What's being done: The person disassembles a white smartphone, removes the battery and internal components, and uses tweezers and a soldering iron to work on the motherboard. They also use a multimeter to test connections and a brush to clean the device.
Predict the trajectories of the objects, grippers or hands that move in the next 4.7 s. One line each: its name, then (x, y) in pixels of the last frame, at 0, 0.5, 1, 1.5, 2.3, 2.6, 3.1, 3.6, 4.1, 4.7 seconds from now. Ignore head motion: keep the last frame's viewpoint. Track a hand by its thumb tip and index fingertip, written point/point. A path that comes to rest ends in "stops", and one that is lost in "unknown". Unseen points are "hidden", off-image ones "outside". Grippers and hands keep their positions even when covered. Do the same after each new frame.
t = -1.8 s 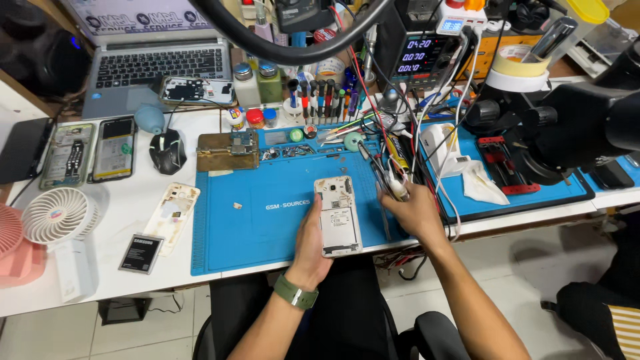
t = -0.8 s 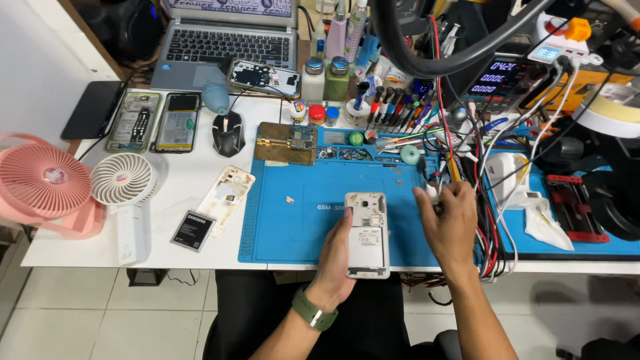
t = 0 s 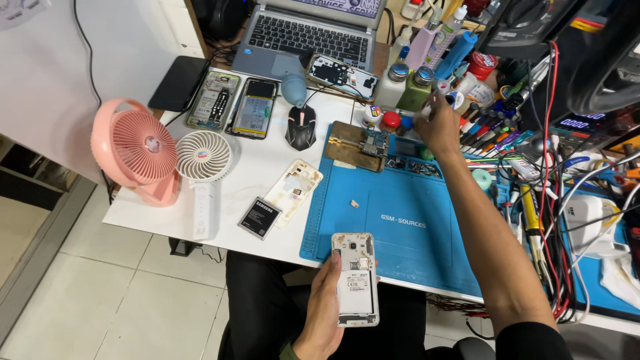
white smartphone with open back: (355, 279) (354, 281) (370, 268) (223, 120) (301, 252) (292, 248) (290, 255) (294, 262) (325, 264) (367, 260)
black cleaning brush: hidden hidden hidden hidden (393, 51) outside (407, 73) (412, 67) (392, 205) (356, 265)
left hand: (335, 260)/(360, 251) (334, 262)/(359, 253) (348, 249)/(379, 239) (234, 204)/(314, 123) (284, 242)/(302, 227) (275, 246)/(294, 231) (270, 244)/(291, 229) (265, 245)/(302, 234) (297, 250)/(336, 233) (344, 276)/(356, 234)
right hand: (415, 123)/(425, 102) (421, 128)/(428, 103) (519, 248)/(521, 242) (509, 212)/(519, 214) (395, 75)/(396, 70) (414, 19)/(417, 13) (410, 92)/(412, 82) (411, 87)/(411, 79) (404, 230)/(406, 216) (370, 309)/(372, 285)

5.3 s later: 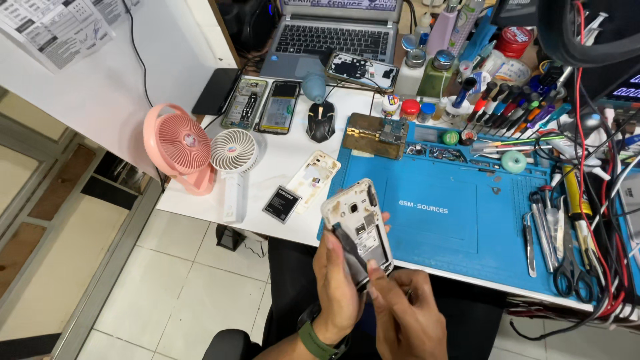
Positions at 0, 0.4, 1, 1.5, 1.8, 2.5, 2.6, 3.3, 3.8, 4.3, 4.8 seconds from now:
white smartphone with open back: (358, 232) (342, 229) (364, 241) (359, 241) (354, 237) (331, 230) (342, 235) (351, 238) (375, 283) (390, 340) (391, 343)
black cleaning brush: (355, 256) (347, 261) (358, 248) (355, 254) (346, 254) (337, 257) (342, 241) (352, 252) (440, 244) (424, 287) (433, 292)
left hand: (331, 242)/(362, 207) (314, 248)/(348, 204) (329, 255)/(364, 211) (322, 249)/(347, 202) (315, 247)/(337, 199) (293, 250)/(315, 194) (300, 250)/(324, 197) (315, 249)/(341, 197) (331, 229)/(401, 217) (350, 258)/(437, 280) (352, 266)/(441, 287)
right hand: (378, 294)/(373, 264) (371, 292)/(365, 270) (376, 288)/(376, 266) (369, 290)/(371, 271) (362, 290)/(363, 268) (355, 295)/(357, 272) (356, 286)/(358, 266) (365, 287)/(367, 271) (471, 268)/(449, 249) (471, 298)/(435, 286) (461, 309)/(435, 298)

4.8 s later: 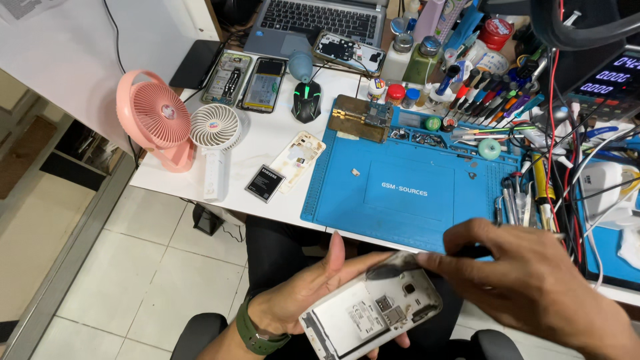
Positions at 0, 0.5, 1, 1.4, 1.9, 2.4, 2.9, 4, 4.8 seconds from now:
white smartphone with open back: (371, 312) (371, 314) (371, 272) (366, 219) (354, 220) (356, 219) (352, 221) (338, 209) (387, 244)
black cleaning brush: (412, 264) (400, 267) (405, 257) (354, 230) (347, 235) (344, 241) (342, 242) (338, 243) (423, 252)
left hand: (336, 240)/(420, 261) (332, 231)/(418, 269) (323, 225)/(397, 227) (327, 225)/(347, 175) (310, 235)/(327, 180) (316, 239)/(335, 181) (311, 234)/(334, 180) (304, 222)/(327, 170) (349, 225)/(378, 225)
right hand: (438, 280)/(415, 269) (441, 271)/(415, 261) (455, 261)/(435, 248) (377, 277)/(376, 248) (371, 277)/(364, 256) (370, 278)/(363, 260) (364, 278)/(358, 258) (361, 273)/(357, 252) (402, 262)/(417, 219)

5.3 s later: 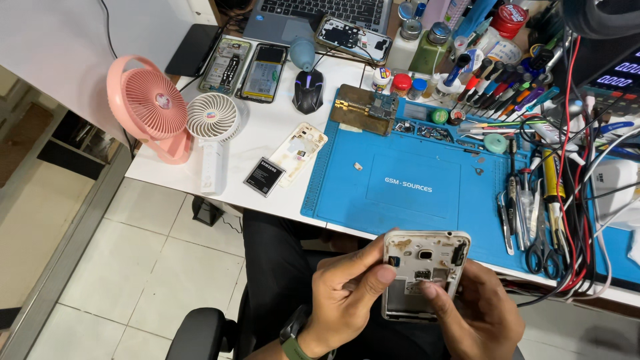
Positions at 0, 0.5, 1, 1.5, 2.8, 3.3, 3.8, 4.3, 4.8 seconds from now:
white smartphone with open back: (424, 276) (430, 279) (433, 281) (435, 279) (407, 272) (340, 274) (287, 270) (278, 274) (295, 268)
black Samsung battery: (264, 176) (264, 176) (264, 176) (264, 176) (264, 176) (264, 176) (264, 176) (264, 176) (302, 159)
left hand: (391, 274)/(391, 238) (401, 274)/(398, 240) (405, 275)/(410, 241) (410, 273)/(414, 242) (385, 262)/(386, 235) (319, 265)/(311, 245) (262, 268)/(253, 251) (247, 265)/(247, 248) (279, 254)/(272, 240)
right hand: (427, 291)/(454, 265) (432, 296)/(464, 273) (430, 301)/(464, 278) (433, 300)/(462, 276) (408, 281)/(427, 255) (345, 282)/(350, 257) (286, 277)/(290, 255) (290, 212)/(290, 207) (298, 182)/(312, 140)

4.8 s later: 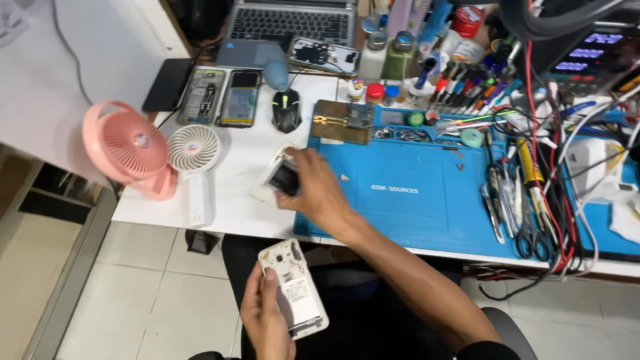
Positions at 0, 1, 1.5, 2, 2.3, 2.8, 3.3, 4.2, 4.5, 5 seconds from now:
white smartphone with open back: (293, 288) (367, 207) stops
black Samsung battery: (284, 179) (433, 223) (432, 220) (436, 219) (440, 220) stops
red multimeter probe: hidden hidden (622, 303) (597, 298) (579, 294) (503, 219) (477, 203) (471, 196) (469, 187) (479, 191)
black multimeter probe: hidden hidden hidden hidden (571, 300) (535, 215) (504, 202) (489, 192) (485, 188) (477, 183)
left hand: (274, 278)/(266, 264) (440, 228)/(442, 227) (441, 228)/(439, 224) (431, 227)/(445, 219) (432, 225)/(446, 219) (438, 221)/(450, 214) (433, 215)/(453, 213) (445, 225)/(452, 219) (463, 229)/(452, 226) (447, 213)/(451, 222)
right hand: (283, 202)/(290, 158) (489, 229)/(490, 225) (614, 286)/(628, 297) unknown

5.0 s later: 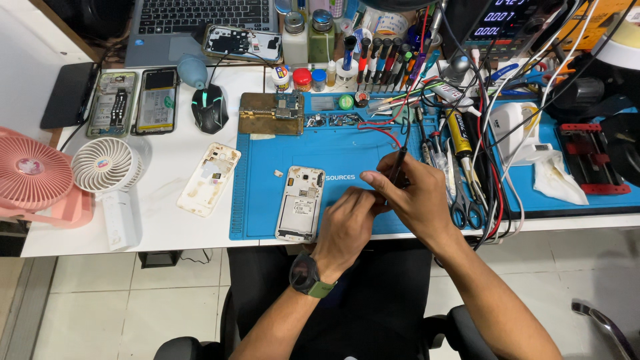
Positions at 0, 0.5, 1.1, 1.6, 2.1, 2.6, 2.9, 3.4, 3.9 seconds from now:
red multimeter probe: (399, 177) (408, 179) (413, 180) (411, 180) (410, 184) (412, 183) (412, 184) (377, 169) (630, 270)
black multimeter probe: (396, 169) (384, 163) (352, 146) (352, 144) (369, 156) (367, 158) (366, 160) (363, 163) (617, 253)
left hand: (374, 202)/(379, 211) (364, 192)/(367, 190) (372, 187)/(366, 186) (371, 186)/(365, 185) (371, 190)/(367, 189) (373, 190)/(369, 189) (372, 190)/(367, 190) (374, 196)/(369, 199) (379, 210)/(383, 208)
right hand: (367, 180)/(382, 176) (399, 179)/(395, 184) (404, 178)/(399, 187) (405, 180)/(399, 186) (403, 181)/(398, 188) (404, 181)/(399, 188) (404, 182)/(399, 188) (377, 178)/(368, 167) (619, 269)/(606, 265)

